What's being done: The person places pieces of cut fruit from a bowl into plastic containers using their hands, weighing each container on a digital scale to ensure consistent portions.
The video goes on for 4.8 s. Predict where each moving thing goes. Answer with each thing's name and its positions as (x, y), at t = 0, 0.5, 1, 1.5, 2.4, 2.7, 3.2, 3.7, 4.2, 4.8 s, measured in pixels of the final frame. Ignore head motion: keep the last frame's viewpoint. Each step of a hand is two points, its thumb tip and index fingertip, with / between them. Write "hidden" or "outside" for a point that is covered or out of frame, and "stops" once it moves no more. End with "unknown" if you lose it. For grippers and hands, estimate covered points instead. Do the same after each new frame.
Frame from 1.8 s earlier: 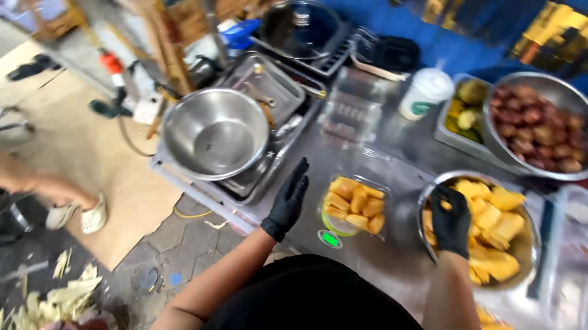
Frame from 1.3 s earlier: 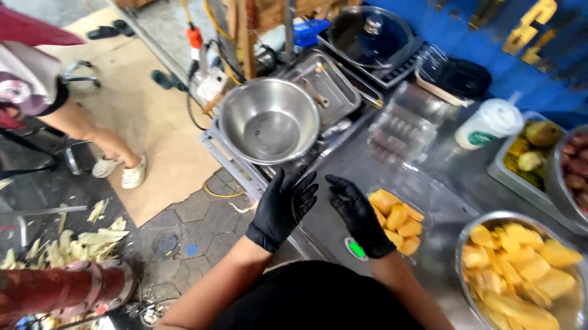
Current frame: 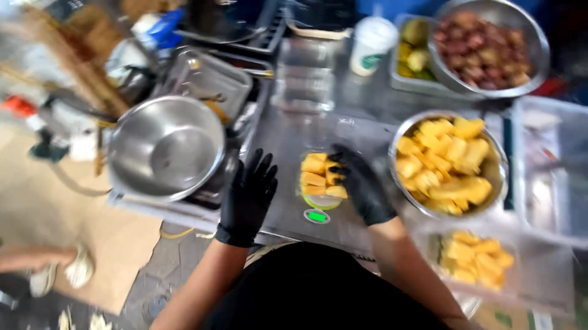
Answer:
yellow jackfruit piece: hidden hidden hidden (488, 168) (396, 159) (366, 159) (369, 159) (367, 163) (373, 163) (373, 163)
left hand: (239, 166)/(259, 152) (253, 125)/(279, 113) (234, 131)/(261, 121) (240, 131)/(268, 120) (239, 131)/(264, 121) (236, 133)/(261, 122) (251, 125)/(274, 118) (255, 125)/(277, 120) (252, 126)/(277, 119) (250, 126)/(276, 119)
right hand: (342, 169)/(334, 151) (449, 182)/(480, 164) (439, 188)/(455, 177) (481, 167)/(498, 164) (398, 165)/(399, 154) (374, 167)/(373, 158) (373, 166)/(370, 155) (370, 159)/(368, 156) (458, 151)/(454, 146) (461, 178)/(464, 176)

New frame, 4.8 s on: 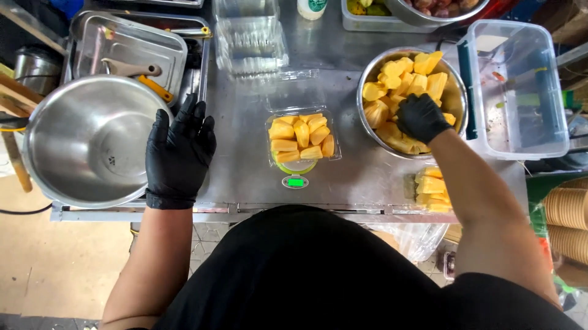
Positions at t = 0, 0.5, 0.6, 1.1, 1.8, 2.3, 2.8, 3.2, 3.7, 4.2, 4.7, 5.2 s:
yellow jackfruit piece: hidden (290, 113) (289, 114) (290, 156) stops
yellow jackfruit piece: hidden hidden hidden hidden hidden (375, 121) (318, 140) (308, 145) (313, 142) stops
left hand: (160, 113)/(192, 98) (173, 117)/(204, 104) (162, 122)/(193, 105) (188, 116)/(218, 105) (177, 118)/(205, 106) (169, 121)/(197, 108) (161, 119)/(190, 106) (178, 114)/(207, 102) (162, 119)/(191, 105) (180, 114)/(206, 105) (246, 87)/(266, 91) (247, 97)/(279, 101)
right hand: (404, 117)/(407, 114) (300, 107)/(297, 101) (299, 108)/(296, 104) (304, 149)/(307, 143) (387, 141)/(386, 137) (380, 130)/(378, 109) (327, 147)/(321, 134) (319, 148)/(313, 141) (362, 131)/(358, 114) (365, 149)/(363, 132) (344, 148)/(328, 152) (352, 151)/(331, 149)

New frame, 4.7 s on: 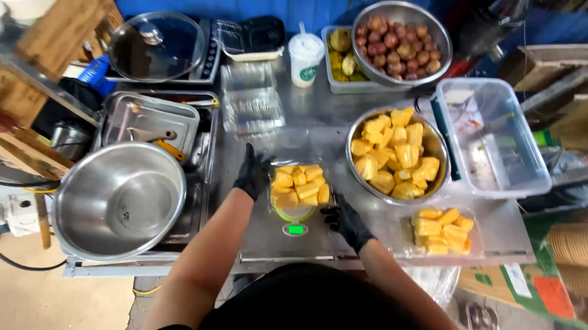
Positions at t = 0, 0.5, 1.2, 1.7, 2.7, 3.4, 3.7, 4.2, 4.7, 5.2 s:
clear plastic clamshell container: (300, 186) (304, 190) (307, 191) (320, 195) (480, 229) (472, 235) stops
clear plastic clamshell container: hidden hidden hidden hidden hidden (298, 108) (259, 114) (252, 114) (287, 202) (288, 202)
yellow jackfruit piece: hidden hidden hidden hidden hidden hidden hidden (403, 167) (294, 207) (299, 201)
left hand: (248, 146)/(266, 147) (249, 154)/(278, 156) (264, 210)/(278, 222) (271, 211)/(279, 222) (413, 254)/(420, 253) (296, 125)/(296, 121) (257, 128)/(257, 128) (234, 118)/(245, 111) (282, 243)/(294, 230) (283, 237)/(293, 226)
right hand: (340, 198)/(326, 202) (348, 201)/(329, 199) (329, 209)/(323, 199) (333, 209)/(328, 201) (481, 261)/(470, 253) (440, 257)/(435, 239) (405, 185)/(409, 176) (394, 174)/(409, 151) (301, 219)/(286, 195) (342, 179)/(341, 162)

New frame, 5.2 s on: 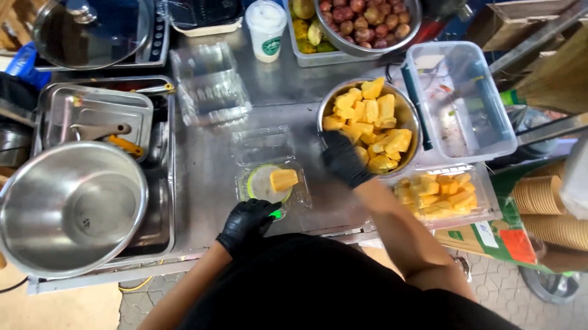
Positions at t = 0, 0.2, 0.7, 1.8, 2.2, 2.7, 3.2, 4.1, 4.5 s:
clear plastic clamshell container: (271, 185) (271, 185) (272, 184) (269, 179) (270, 178) (271, 171) stops
yellow jackfruit piece: (284, 179) (284, 179) (285, 187) (281, 179) (280, 176) (280, 166) stops
yellow jackfruit piece: hidden hidden (308, 188) (288, 190) (288, 186) (286, 177) stops
yellow jackfruit piece: hidden hidden hidden (394, 140) (351, 136) (278, 156) stops
left hand: (271, 221)/(280, 208) (272, 221)/(275, 207) (287, 217)/(277, 197) (285, 185)/(272, 172) (284, 184)/(269, 172) (287, 199)/(267, 172) (287, 197)/(271, 176) (269, 202)/(256, 172) (270, 201)/(258, 174)
right hand: (323, 152)/(320, 135) (396, 152)/(381, 129) (314, 194)/(309, 177) (390, 150)/(394, 131) (347, 141)/(344, 122) (297, 159)/(282, 145) (298, 165)/(302, 138) (378, 152)/(388, 145) (385, 143)/(394, 128)

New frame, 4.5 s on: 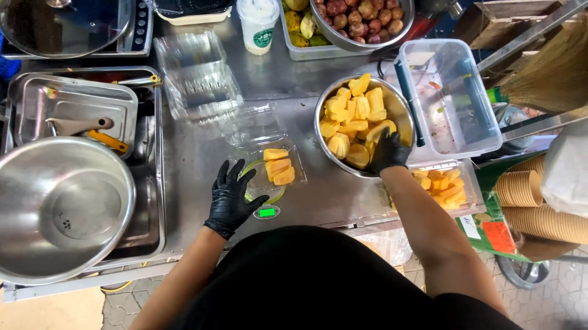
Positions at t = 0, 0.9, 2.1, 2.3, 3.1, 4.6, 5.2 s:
large yellow jackfruit piece: (379, 134) (370, 136) (247, 168) (251, 164) stops
left hand: (266, 200)/(254, 171) (265, 199)/(253, 172) (241, 176)/(233, 157) (241, 177)/(228, 159) (239, 179)/(235, 166) (233, 181)/(225, 164) (227, 183)/(221, 168)
right hand: (379, 143)/(388, 128) (358, 170)/(382, 122) (258, 180)/(249, 160) (299, 148)/(293, 135) (270, 190)/(261, 171) (354, 141)/(360, 121) (360, 136)/(362, 121)

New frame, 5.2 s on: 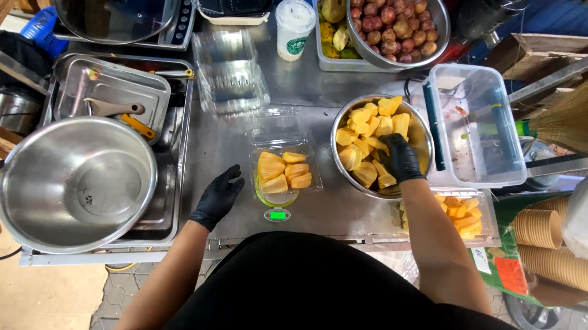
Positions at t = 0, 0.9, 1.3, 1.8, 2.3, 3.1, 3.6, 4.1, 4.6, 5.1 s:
pale yellow jackfruit piece: (378, 144) (269, 158) (287, 152) (296, 148) (275, 158) (270, 161) (270, 161) (270, 161) (257, 165) (256, 167)
left hand: (241, 183)/(237, 167) (257, 173)/(247, 158) (217, 162)/(231, 168) (217, 183)/(225, 180) (232, 178)/(241, 178) (240, 184)/(249, 181) (160, 290)/(160, 295) unknown
right hand: (378, 153)/(382, 138) (281, 148)/(279, 143) (299, 145)/(299, 138) (310, 145)/(308, 139) (282, 148)/(280, 141) (293, 163)/(291, 143) (393, 161)/(391, 152) (376, 150)/(384, 143) (249, 171)/(250, 157) (246, 154)/(247, 148)

